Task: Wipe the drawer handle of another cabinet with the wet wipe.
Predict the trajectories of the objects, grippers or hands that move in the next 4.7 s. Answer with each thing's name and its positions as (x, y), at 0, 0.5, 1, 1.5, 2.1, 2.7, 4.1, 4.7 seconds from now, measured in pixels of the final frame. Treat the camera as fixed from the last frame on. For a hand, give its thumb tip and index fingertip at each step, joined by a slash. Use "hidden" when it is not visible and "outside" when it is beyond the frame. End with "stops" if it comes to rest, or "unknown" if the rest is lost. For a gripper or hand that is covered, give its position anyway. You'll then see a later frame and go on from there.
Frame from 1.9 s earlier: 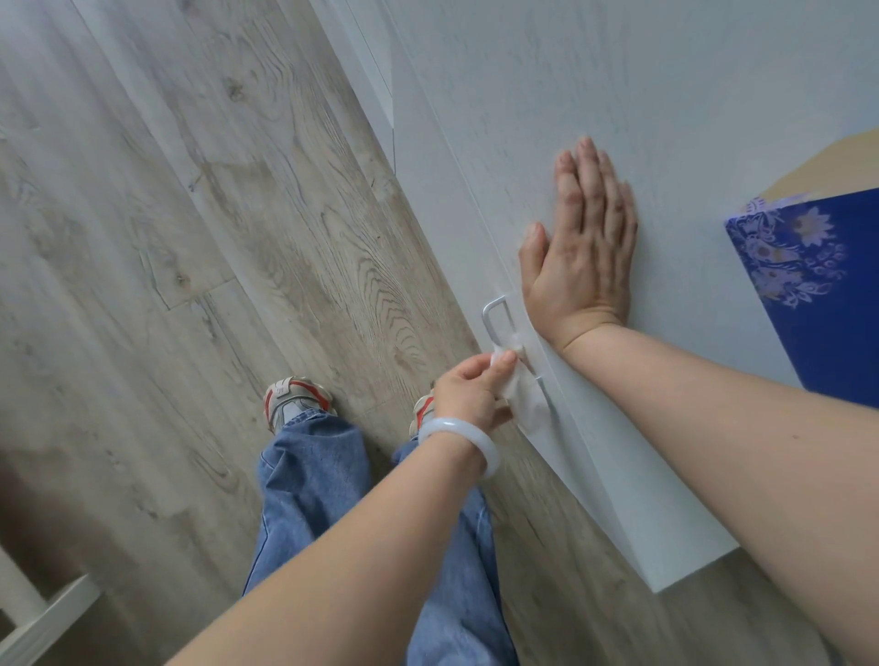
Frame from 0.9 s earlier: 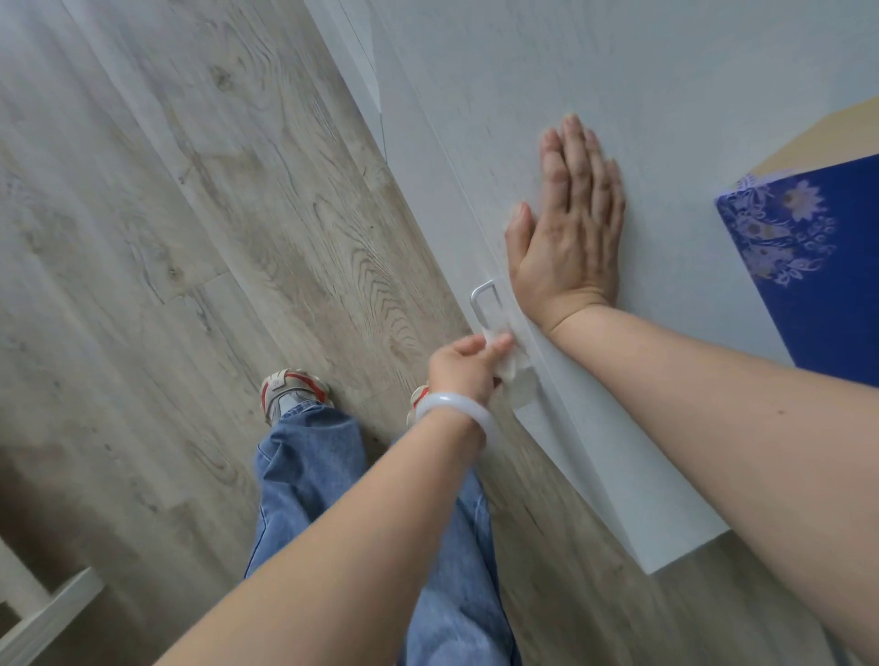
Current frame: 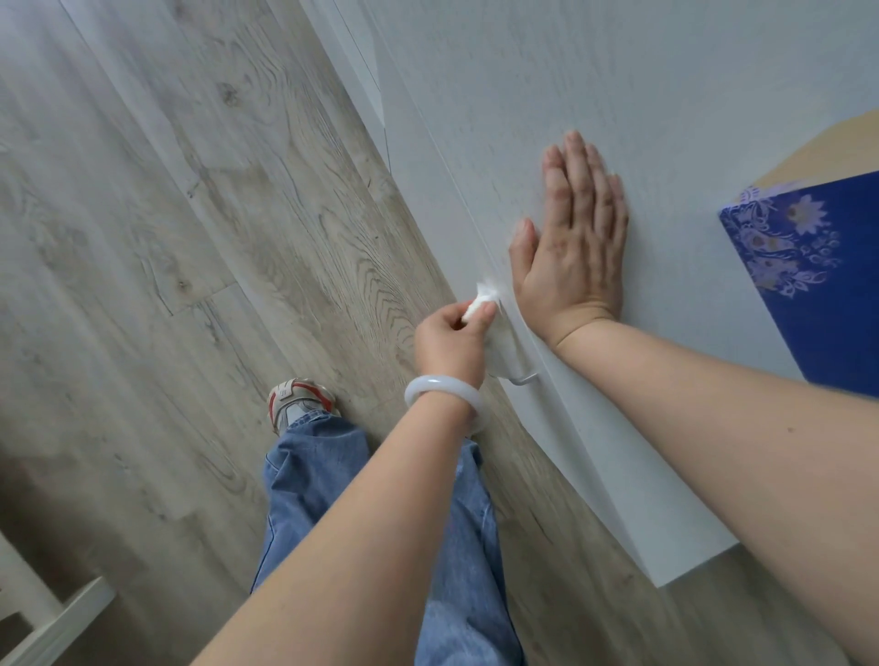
white wet wipe: (488, 310) (492, 313) (483, 324) (491, 329) (511, 360) (503, 350) (491, 317) (501, 342)
left hand: (489, 304)/(488, 305) (494, 294)/(491, 299) (461, 291)/(473, 309) (471, 297)/(476, 286) (505, 343)/(501, 348) (499, 325)/(488, 324) (496, 302)/(478, 277) (491, 311)/(483, 306)

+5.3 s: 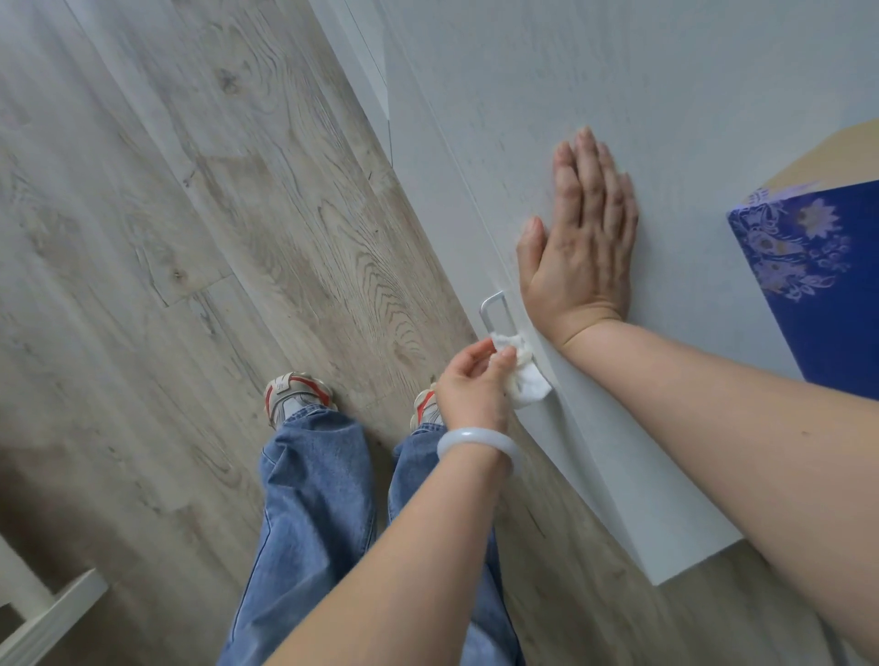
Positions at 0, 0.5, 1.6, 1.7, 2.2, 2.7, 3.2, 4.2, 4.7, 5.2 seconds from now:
white wet wipe: (523, 373) (522, 368) (526, 363) (525, 363) (518, 364) (490, 284) (487, 309) (494, 320) (309, 238) (165, 125)
left hand: (512, 350)/(501, 341) (512, 344)/(499, 342) (543, 383)/(532, 368) (541, 381)/(532, 370) (518, 384)/(509, 359) (482, 298)/(499, 293) (494, 321)/(498, 313) (495, 340)/(493, 330) (304, 251)/(300, 239) (149, 147)/(152, 140)
right hand: (539, 217)/(579, 142) (540, 217)/(579, 142) (538, 217)/(578, 142) (539, 217)/(580, 142) (537, 216)/(577, 141) (538, 217)/(578, 142) (538, 216)/(577, 139) (540, 218)/(577, 143) (397, 97)/(414, 9) (347, 114)/(350, 71)

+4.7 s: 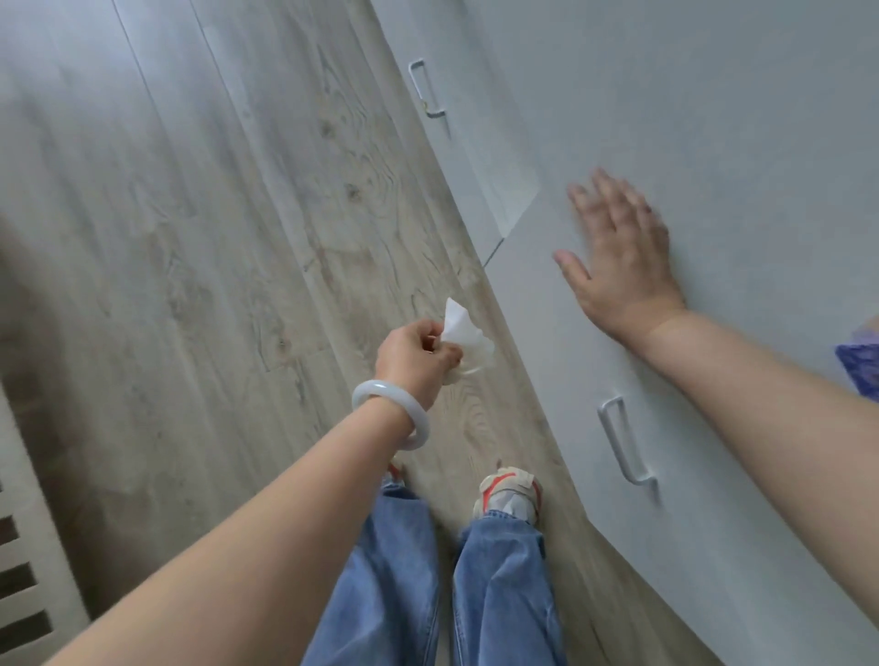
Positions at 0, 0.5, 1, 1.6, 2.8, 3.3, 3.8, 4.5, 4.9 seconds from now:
white wet wipe: (466, 341) (386, 255) (399, 89) (360, 6) (400, 100) (415, 77) (419, 88) (433, 124) (437, 123)
left hand: (457, 350)/(460, 341) (371, 269)/(375, 265) (384, 102)/(387, 89) (346, 17)/(350, 11) (384, 103)/(391, 92) (408, 93)/(421, 75) (422, 85)/(420, 86) (433, 116)/(431, 126) (439, 117)/(437, 122)
right hand: (563, 247)/(579, 188) (509, 250)/(509, 218) (511, 190)/(513, 170) outside (441, 98)/(469, 64) (445, 101)/(471, 62) (446, 102)/(470, 63) (447, 100)/(471, 65) (453, 115)/(477, 86)

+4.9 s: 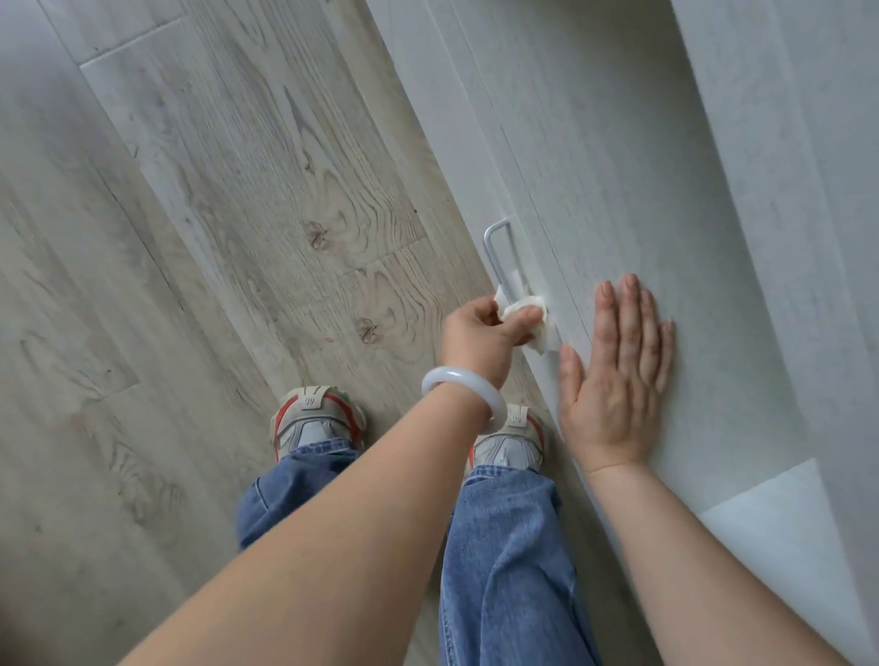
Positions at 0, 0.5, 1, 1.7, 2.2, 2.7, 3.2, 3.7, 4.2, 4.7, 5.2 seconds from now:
white wet wipe: (530, 320) (529, 316) (511, 290) (499, 248) (498, 254) (495, 240) (487, 268) (487, 279) (480, 265) (462, 237) (493, 226)
left hand: (537, 315)/(528, 312) (544, 322)/(534, 312) (527, 297)/(515, 290) (502, 252)/(489, 230) (499, 240)/(501, 226) (500, 212)/(493, 211) (486, 246)/(480, 247) (513, 280)/(513, 271) (497, 281)/(481, 244) (474, 266)/(479, 249) (502, 226)/(492, 224)
right hand: (574, 335)/(621, 282) (576, 337)/(621, 284) (575, 333)/(617, 285) (546, 245)/(597, 195) (549, 242)/(597, 208) (549, 246)/(591, 215) (547, 249)/(593, 214) (550, 248)/(593, 213) (550, 245)/(595, 208) stops

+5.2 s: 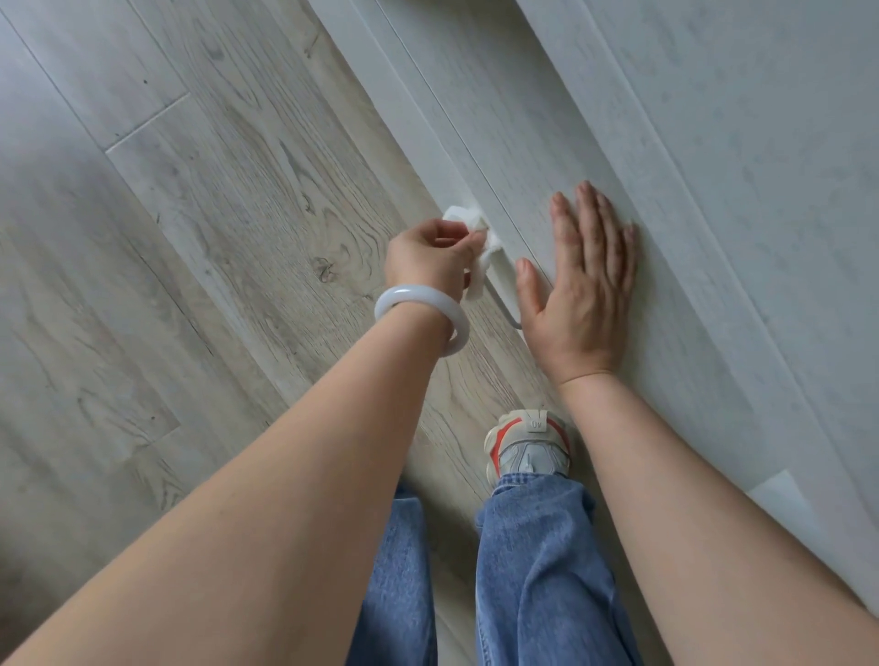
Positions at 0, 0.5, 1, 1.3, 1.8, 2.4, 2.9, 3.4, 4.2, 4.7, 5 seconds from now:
white wet wipe: (474, 240) (489, 288) (499, 293) (493, 277) (510, 302) (503, 289) (489, 287) (510, 311) (473, 235) (460, 312) (353, 324)
left hand: (483, 240)/(473, 239) (481, 288)/(473, 293) (502, 298)/(486, 299) (486, 266)/(476, 263) (525, 301)/(502, 295) (491, 267)/(482, 270) (499, 283)/(484, 288) (517, 312)/(509, 300) (478, 247)/(469, 232) (457, 321)/(458, 308) (350, 318)/(345, 301)
right hand: (530, 252)/(575, 210) (531, 255)/(569, 220) (531, 255)/(571, 220) (530, 253)/(572, 211) (594, 301)/(613, 272) (597, 307)/(613, 298) (597, 310)/(614, 290) (558, 270)/(592, 229) (561, 275)/(579, 267) (539, 276)/(582, 225) (450, 254)/(470, 221)

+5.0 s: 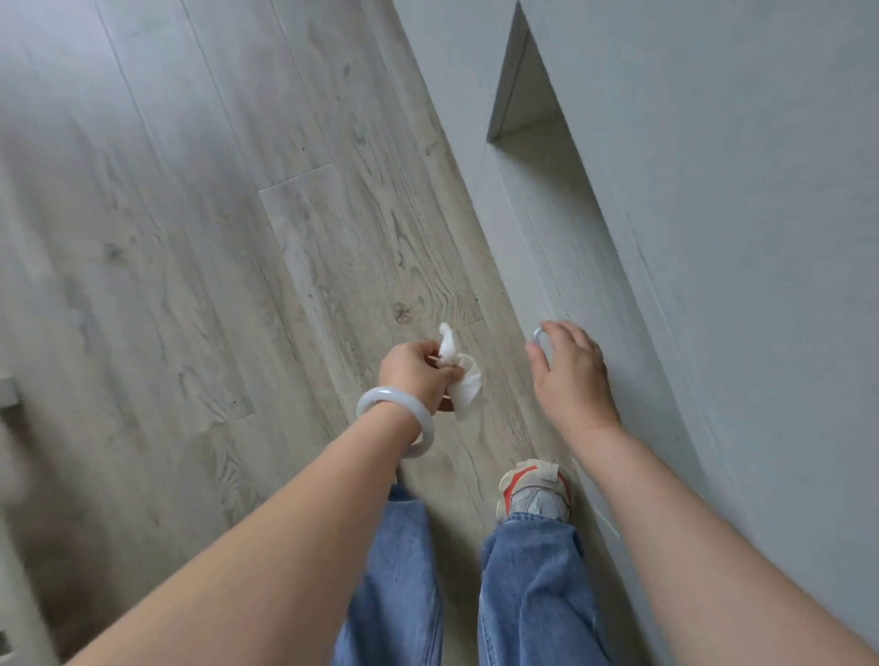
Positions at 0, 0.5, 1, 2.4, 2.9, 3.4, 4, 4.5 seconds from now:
white wet wipe: (460, 373) (306, 150) outside outside outside outside outside outside
left hand: (459, 369)/(458, 358) (303, 149)/(299, 129) outside outside outside outside outside outside
right hand: (532, 341)/(546, 320) outside outside outside outside outside stops

